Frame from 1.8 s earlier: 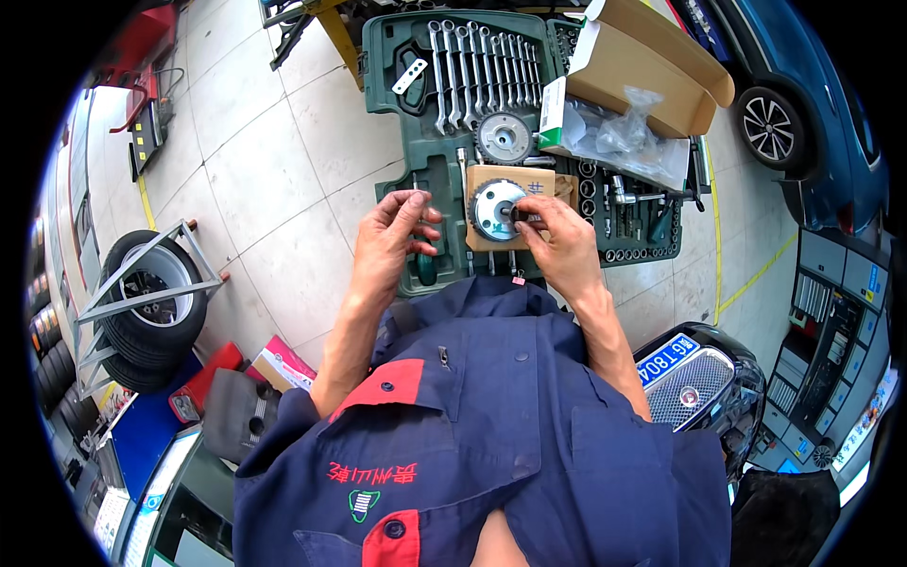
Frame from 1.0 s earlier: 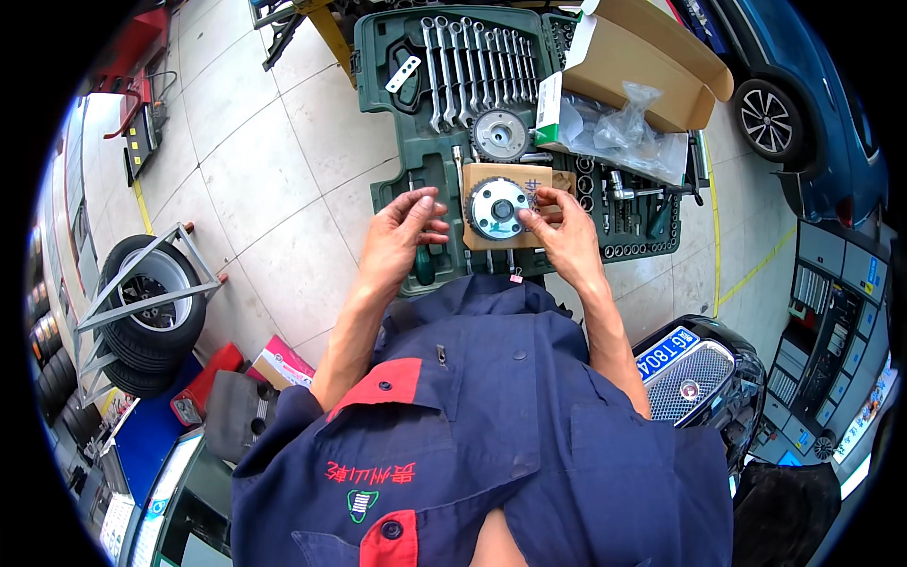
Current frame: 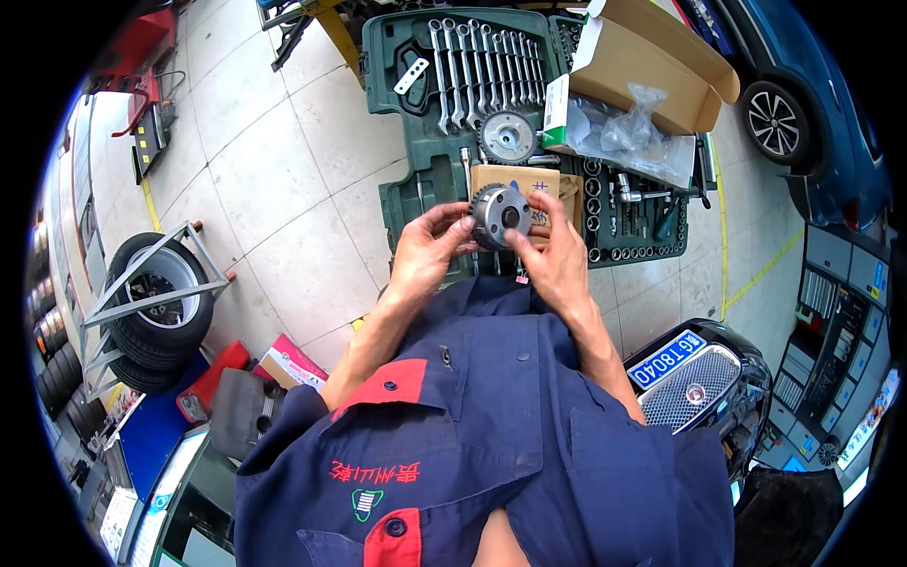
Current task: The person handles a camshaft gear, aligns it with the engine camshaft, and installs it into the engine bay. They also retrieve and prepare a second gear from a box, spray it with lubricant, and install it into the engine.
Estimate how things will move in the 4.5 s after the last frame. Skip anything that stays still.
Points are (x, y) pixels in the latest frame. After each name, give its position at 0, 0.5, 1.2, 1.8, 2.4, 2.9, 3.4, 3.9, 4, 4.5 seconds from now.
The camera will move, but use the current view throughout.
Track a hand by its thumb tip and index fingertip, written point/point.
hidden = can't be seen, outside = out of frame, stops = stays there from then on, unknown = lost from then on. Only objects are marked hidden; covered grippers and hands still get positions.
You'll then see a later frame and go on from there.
toothed metal camshaft gear: (500, 217) (550, 197) (534, 215) (532, 222) (527, 223) (518, 223) (519, 222) (523, 213) (519, 209) (525, 216)
left hand: (470, 220)/(472, 210) (522, 224)/(510, 198) (524, 236)/(537, 202) (521, 238)/(533, 209) (498, 214)/(494, 161) (514, 215)/(511, 196) (520, 219)/(514, 200) (510, 204)/(508, 185) (514, 210)/(502, 181) (502, 246)/(544, 223)
right hand: (505, 239)/(530, 198) (552, 211)/(553, 201) (552, 228)/(536, 215) (551, 237)/(534, 221) (552, 241)/(535, 224) (542, 234)/(527, 217) (559, 212)/(539, 215) (539, 234)/(555, 206) (552, 218)/(563, 193) (563, 210)/(535, 190)

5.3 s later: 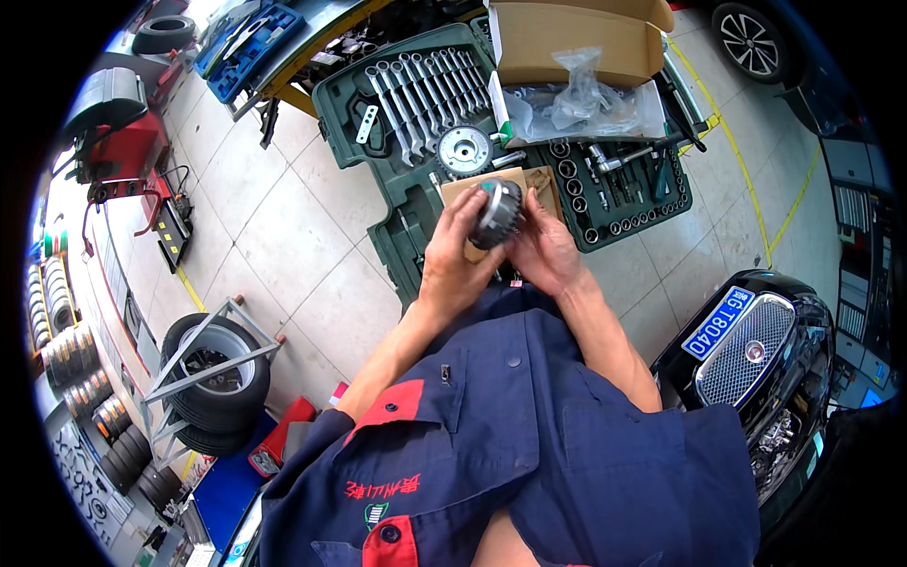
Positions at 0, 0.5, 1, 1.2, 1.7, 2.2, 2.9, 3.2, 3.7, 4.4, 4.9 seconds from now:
toothed metal camshaft gear: (497, 214) (489, 203) (492, 207) (495, 208) (500, 208) (502, 208) (506, 208) (513, 211) (550, 213) (787, 315) (835, 343)
left hand: (502, 241)/(479, 190) (457, 200)/(479, 194) (461, 202)/(485, 200) (463, 200)/(489, 200) (472, 199)/(491, 199) (474, 198)/(496, 197) (477, 197)/(500, 197) (483, 200)/(505, 200) (515, 196)/(540, 198) (804, 294)/(793, 297) (831, 348)/(838, 326)
right hand: (532, 191)/(495, 182) (495, 223)/(504, 189) (501, 219)/(504, 195) (506, 218)/(507, 201) (511, 218)/(509, 199) (539, 225)/(516, 206) (541, 225)/(517, 208) (547, 225)/(525, 206) (603, 226)/(595, 203) (774, 346)/(783, 305) (819, 371)/(840, 369)

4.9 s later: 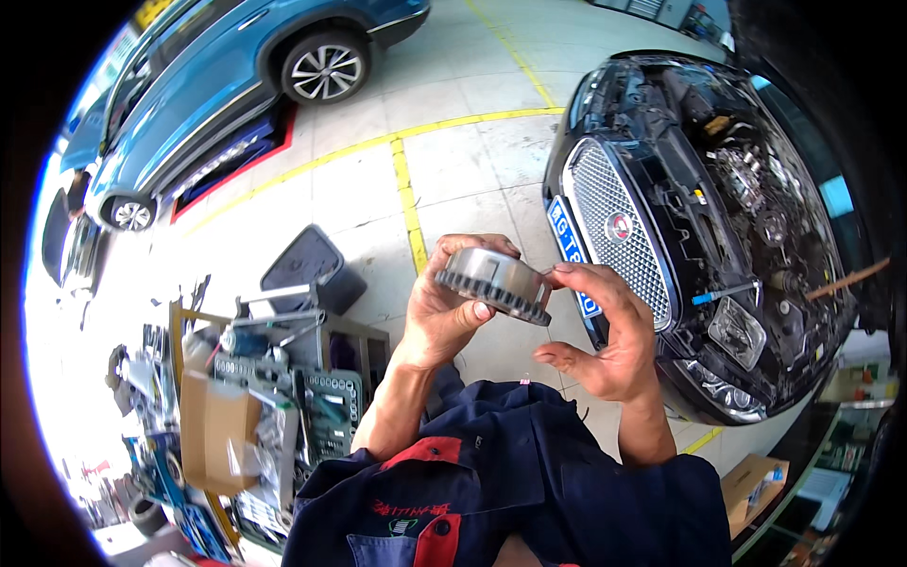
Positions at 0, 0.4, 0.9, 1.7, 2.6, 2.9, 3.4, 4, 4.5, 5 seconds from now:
toothed metal camshaft gear: (493, 285) (506, 213) (615, 177) (730, 173) (740, 199) stops
left hand: (491, 314)/(482, 243) (476, 180)/(519, 192) (613, 151)/(609, 148) (729, 177)/(735, 166) (738, 193)/(741, 195) (745, 190)/(740, 198) stops
right hand: (536, 347)/(558, 271) (539, 232)/(541, 203) (626, 214)/(622, 194) (726, 183)/(730, 186) (735, 198)/(738, 207) (740, 200)/(743, 205) (739, 203)/(742, 209) (743, 197)/(745, 203) (741, 200)/(743, 205) (743, 193)/(756, 211)

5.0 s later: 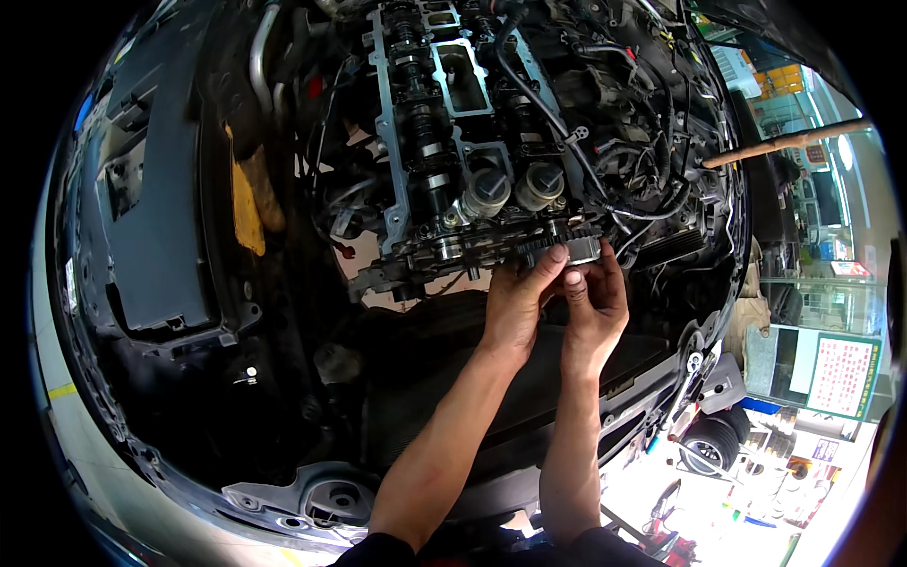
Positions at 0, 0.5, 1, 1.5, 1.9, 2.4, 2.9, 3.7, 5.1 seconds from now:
toothed metal camshaft gear: (561, 251) (577, 255) (588, 280) (584, 286) (587, 283) (581, 285) (570, 278) (544, 295) (559, 291)
left hand: (560, 248)/(560, 243) (518, 245)/(542, 244) (536, 265)/(554, 282) (558, 295)/(549, 255) (557, 295)/(549, 249) (536, 282)/(544, 256) (521, 268)/(543, 256) (516, 277)/(523, 261) (534, 281)/(530, 252)
right hand: (560, 270)/(601, 240) (526, 262)/(617, 237) (531, 274)/(633, 261) (553, 335)/(618, 254) (558, 331)/(616, 249) (542, 327)/(612, 251) (535, 310)/(604, 249) (506, 320)/(589, 273) (509, 318)/(600, 285)

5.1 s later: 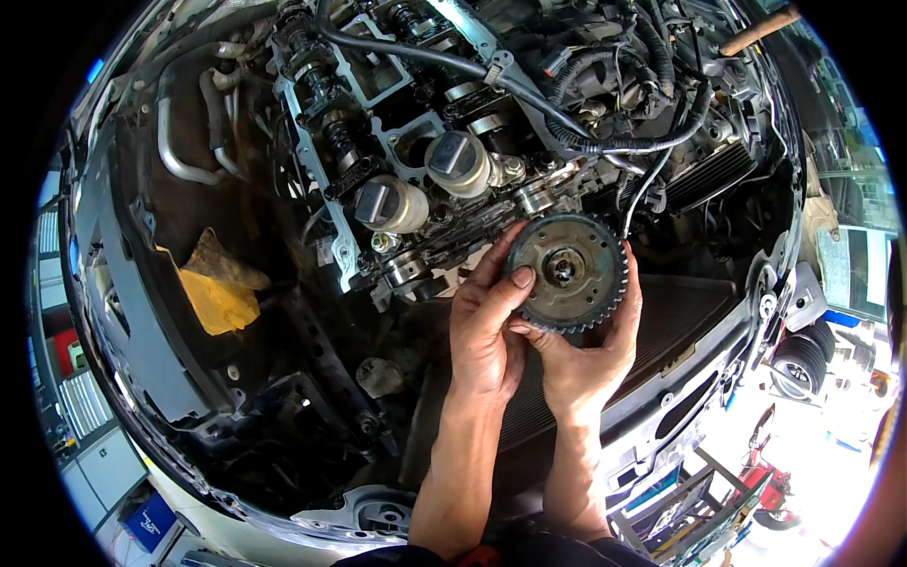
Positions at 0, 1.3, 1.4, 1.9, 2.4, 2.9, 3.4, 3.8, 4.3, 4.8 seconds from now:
toothed metal camshaft gear: (565, 271) (566, 269) (564, 269) (563, 255) (567, 239) (579, 233) (567, 222) (568, 220) (579, 222) (575, 231)
left hand: (523, 271)/(522, 227) (531, 276)/(525, 227) (529, 275)/(524, 227) (504, 256)/(535, 228) (497, 229)/(527, 219) (508, 224)/(545, 218) (490, 219)/(560, 204) (507, 231)/(558, 220) (523, 233)/(575, 226) (545, 242)/(571, 216)
right hand: (506, 321)/(622, 247) (508, 330)/(620, 241) (505, 328)/(619, 243) (509, 296)/(617, 227) (509, 271)/(619, 207) (521, 258)/(625, 205) (547, 263)/(629, 203) (570, 255)/(614, 225) (571, 256)/(596, 246) (537, 260)/(634, 201)

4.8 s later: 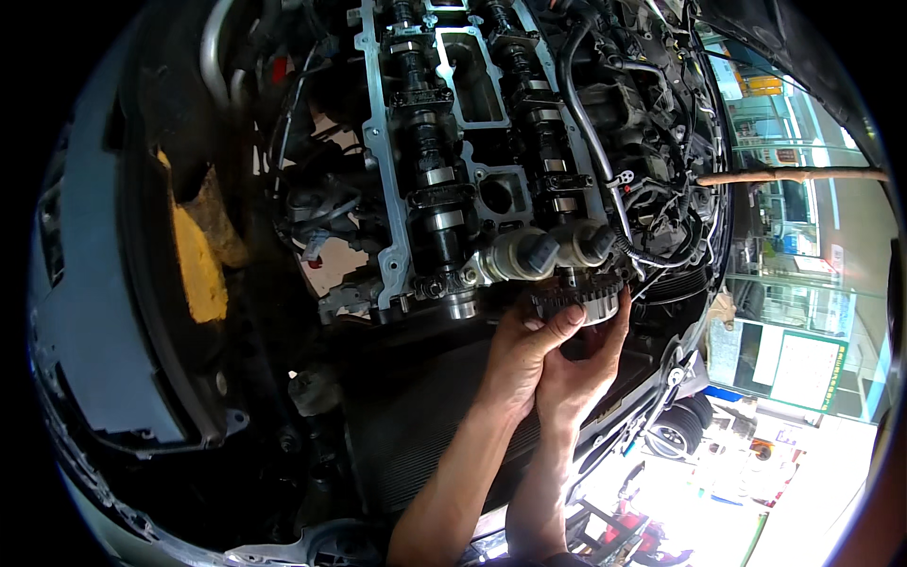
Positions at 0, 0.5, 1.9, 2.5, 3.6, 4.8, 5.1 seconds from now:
toothed metal camshaft gear: (578, 301) (585, 309) (587, 278) (581, 281) stops
left hand: (577, 308)/(574, 287) (598, 318)/(586, 295) (534, 273)/(560, 266) (541, 273)/(561, 307) (528, 401)/(509, 387) (519, 400)/(503, 384) (514, 399)/(499, 387)
right hand: (539, 316)/(625, 289) (556, 314)/(639, 295) (569, 297)/(578, 294) (601, 284)/(560, 301) (590, 286)/(549, 297) (584, 287)/(542, 296) (581, 284)/(543, 297)

